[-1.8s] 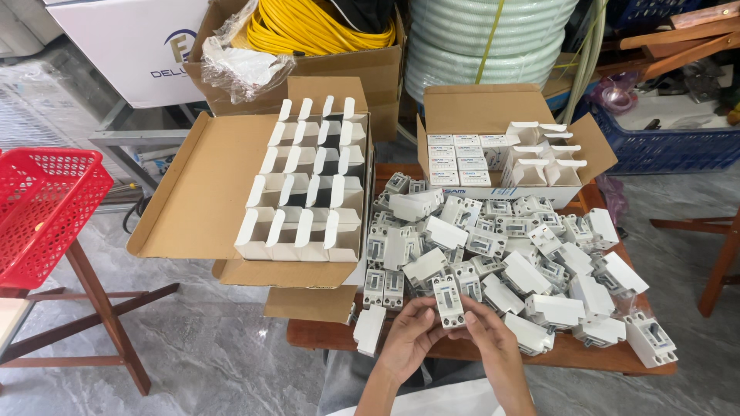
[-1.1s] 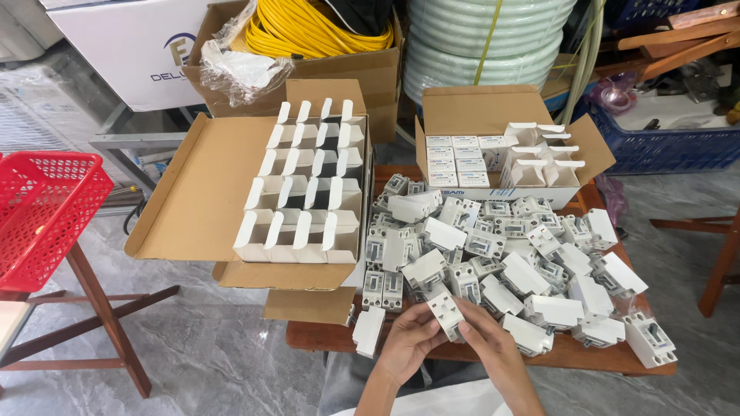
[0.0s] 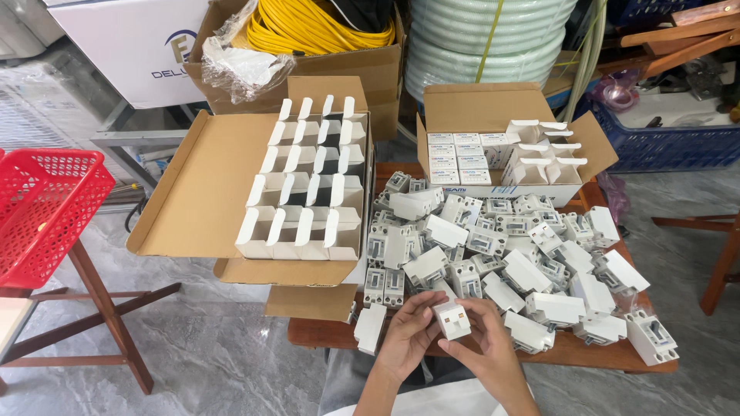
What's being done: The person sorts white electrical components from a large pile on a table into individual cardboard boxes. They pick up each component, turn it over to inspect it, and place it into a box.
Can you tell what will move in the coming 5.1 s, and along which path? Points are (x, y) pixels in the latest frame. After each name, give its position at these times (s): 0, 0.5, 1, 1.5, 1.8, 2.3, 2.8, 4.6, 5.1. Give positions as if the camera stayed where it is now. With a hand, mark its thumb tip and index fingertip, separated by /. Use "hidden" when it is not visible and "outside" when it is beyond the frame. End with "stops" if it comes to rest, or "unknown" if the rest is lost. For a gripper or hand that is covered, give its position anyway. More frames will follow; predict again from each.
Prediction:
white circuit breaker: (452, 320) (465, 306) (458, 307) (465, 323) (462, 324) (452, 317) (432, 310) hidden hidden
small white cardboard box: (524, 135) (524, 135) (524, 135) (524, 135) (524, 135) (524, 135) (524, 135) (520, 134) (540, 92)
left hand: (429, 311)/(433, 294) (432, 313)/(435, 298) (439, 320)/(443, 304) (444, 325)/(446, 316) (432, 318)/(449, 308) (439, 324)/(444, 294) (423, 309)/(434, 288) (517, 128)/(518, 131) (540, 92)/(529, 70)
right hand: (443, 342)/(455, 303) (483, 312)/(483, 292) (478, 309)/(470, 294) (483, 306)/(475, 296) (481, 310)/(483, 300) (460, 329)/(467, 299) (433, 333)/(445, 303) unknown

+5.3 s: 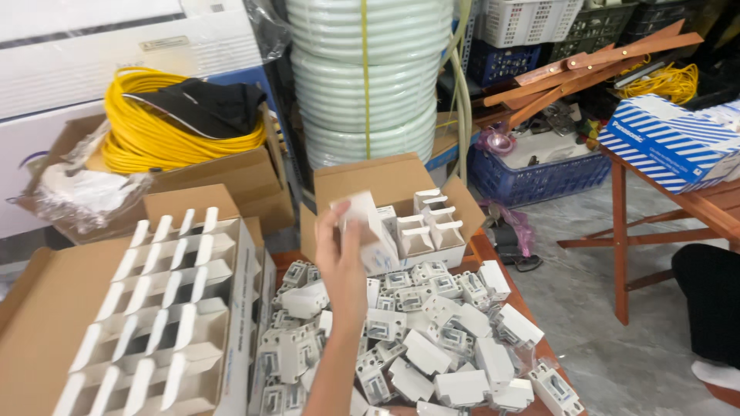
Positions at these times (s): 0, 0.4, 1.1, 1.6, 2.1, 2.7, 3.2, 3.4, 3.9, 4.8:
small white cardboard box: (370, 235) outside outside outside outside outside outside outside outside outside
small clear plastic bag: hidden hidden hidden hidden hidden (517, 387) (522, 377) (530, 364) (475, 385) outside
left hand: (352, 226)/(350, 207) outside/(329, 415) outside/(338, 412) outside outside outside outside outside outside outside

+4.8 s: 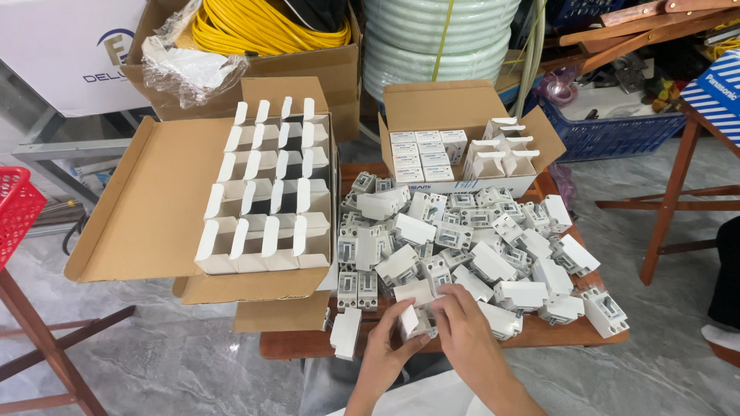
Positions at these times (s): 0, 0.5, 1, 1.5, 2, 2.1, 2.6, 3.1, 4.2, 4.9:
small white cardboard box: (416, 314) (418, 313) (421, 317) (421, 320) (421, 319) (421, 318) (422, 318) (420, 317) (500, 111) (469, 125)
left hand: (427, 337)/(415, 302) (417, 327)/(413, 295) (408, 315)/(399, 283) (415, 324)/(420, 317) (416, 328)/(422, 320) (420, 333)/(423, 321) (420, 334)/(426, 322) (423, 337)/(406, 311) (479, 205)/(452, 175) (473, 199)/(452, 159)
right hand: (439, 314)/(434, 305) (433, 327)/(433, 300) (440, 327)/(439, 303) (439, 326)/(437, 309) (438, 326)/(430, 314) (439, 329)/(431, 314) (439, 330)/(431, 316) (441, 328)/(431, 315) (509, 113)/(518, 105) (453, 126)/(470, 112)

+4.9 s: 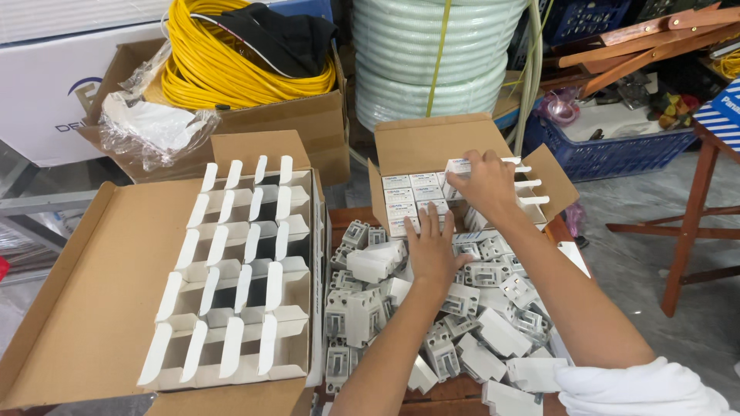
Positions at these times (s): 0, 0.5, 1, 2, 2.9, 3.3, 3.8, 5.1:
small white cardboard box: (465, 177) (459, 206) stops
white circuit breaker: outside outside outside outside outside (418, 398) (405, 393) (387, 392)
left hand: (474, 255)/(449, 210) (473, 255)/(449, 210) (470, 255)/(447, 209) outside outside outside/(402, 389) (384, 383)/(404, 360) (370, 382)/(383, 353)
right hand: (448, 175)/(466, 158) (452, 200)/(458, 179) (458, 193)/(456, 167) (460, 400)/(449, 384) outside/(393, 392) (415, 415)/(433, 346) outside/(417, 390) (392, 414)/(396, 363)

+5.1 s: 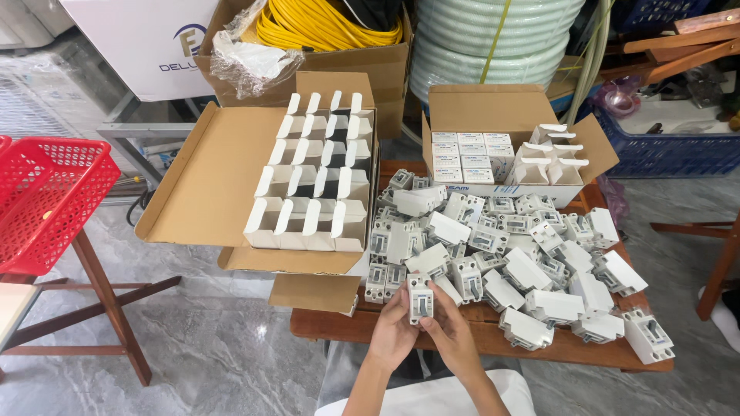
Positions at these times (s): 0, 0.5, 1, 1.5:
right hand: (423, 318)/(429, 283) (424, 317)/(428, 289) (429, 316)/(431, 293) (440, 309)/(434, 285)

